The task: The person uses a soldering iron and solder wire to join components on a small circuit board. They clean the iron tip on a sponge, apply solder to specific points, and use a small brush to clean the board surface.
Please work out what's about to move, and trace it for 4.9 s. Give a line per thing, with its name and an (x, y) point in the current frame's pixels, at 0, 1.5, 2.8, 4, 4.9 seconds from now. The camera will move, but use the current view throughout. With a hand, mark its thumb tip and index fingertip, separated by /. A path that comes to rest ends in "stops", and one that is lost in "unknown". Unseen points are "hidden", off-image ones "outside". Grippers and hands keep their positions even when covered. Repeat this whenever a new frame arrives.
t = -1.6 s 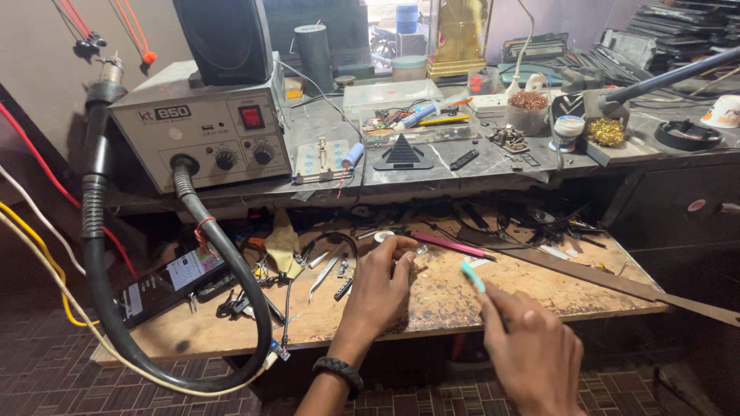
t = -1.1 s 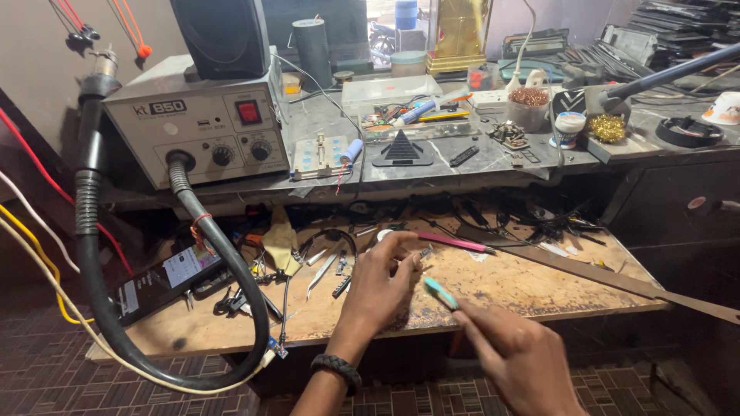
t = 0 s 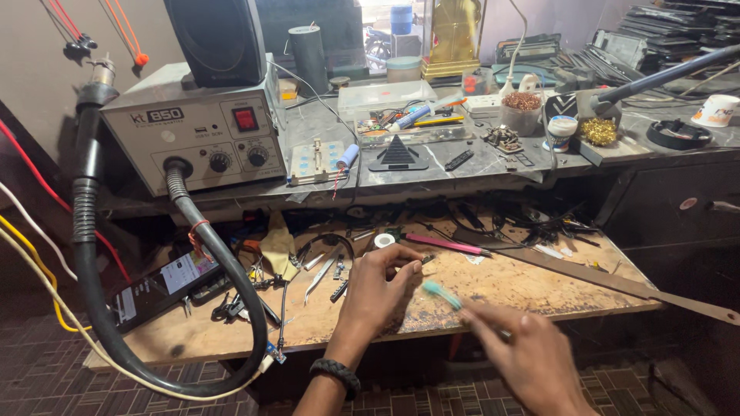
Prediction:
mint green toothbrush: (456, 304) (449, 296) (456, 280) (538, 249) (538, 249)
small circuit board with green battery: (421, 261) (417, 284) (423, 281) stops
left hand: (419, 262)/(420, 259) (429, 283)/(432, 275) stops
right hand: (467, 313)/(462, 299) (460, 331)/(455, 293) (465, 306)/(463, 285) (471, 261)/(471, 253) (470, 332)/(472, 298)

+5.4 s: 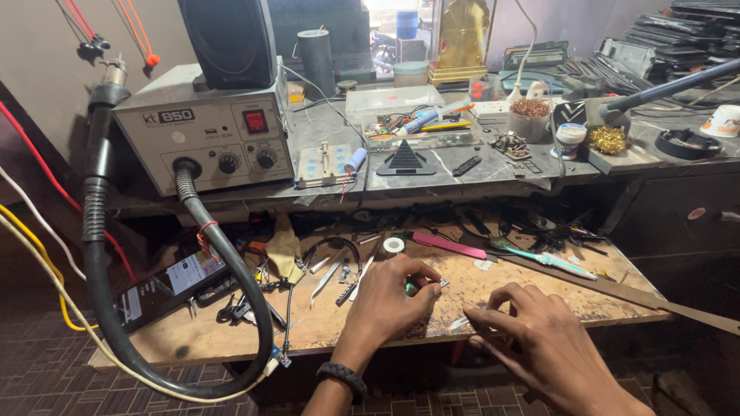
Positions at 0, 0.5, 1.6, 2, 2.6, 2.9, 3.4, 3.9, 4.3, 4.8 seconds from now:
small metal blade: (461, 321) hidden (465, 266) (466, 264) (467, 255) (474, 254) (459, 268) stops
left hand: (438, 289)/(435, 281) (433, 287)/(434, 281) (430, 291)/(431, 274) (425, 291)/(428, 280) (432, 288)/(427, 288) (420, 271)/(431, 269) (430, 286)/(428, 276) stops
right hand: (478, 344)/(467, 312) (477, 328)/(465, 313) (469, 263)/(461, 263) (458, 273)/(450, 272) (464, 260)/(455, 255) (470, 259)/(460, 254) (457, 272)/(445, 263) (454, 274)/(444, 264) stops

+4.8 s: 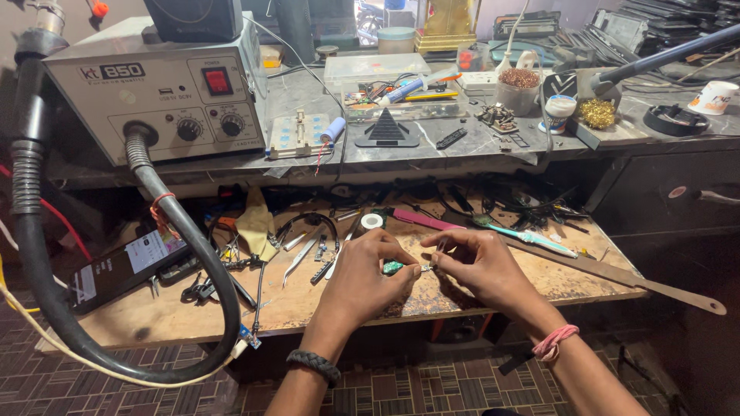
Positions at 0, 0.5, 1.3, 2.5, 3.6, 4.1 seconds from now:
small metal blade: (438, 252) (440, 255) (435, 259) (429, 260) (425, 262) (423, 264)

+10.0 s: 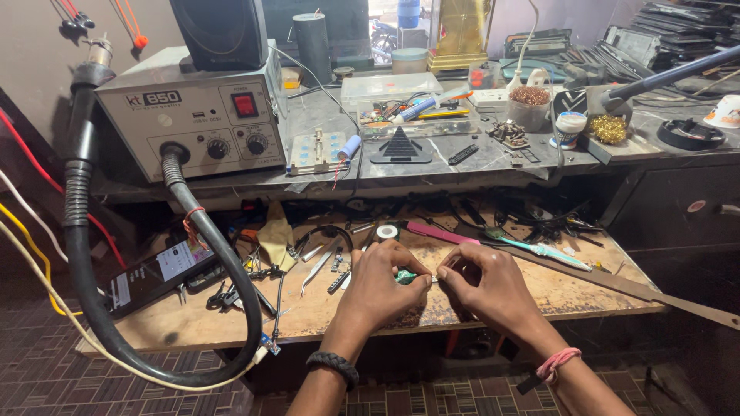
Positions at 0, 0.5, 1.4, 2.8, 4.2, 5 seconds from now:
small metal blade: (436, 278) (438, 278) (435, 271) (437, 273) (472, 257) (446, 273)
left hand: (429, 282)/(423, 279) (428, 283)/(422, 278) (428, 281)/(427, 254) (427, 278)/(423, 271) (427, 277)/(422, 269) (429, 278)/(428, 272)
right hand: (443, 273)/(446, 269) (446, 266)/(447, 265) (443, 264)/(446, 259) (445, 264)/(450, 262) (456, 253)/(458, 258) (451, 262)/(456, 265)

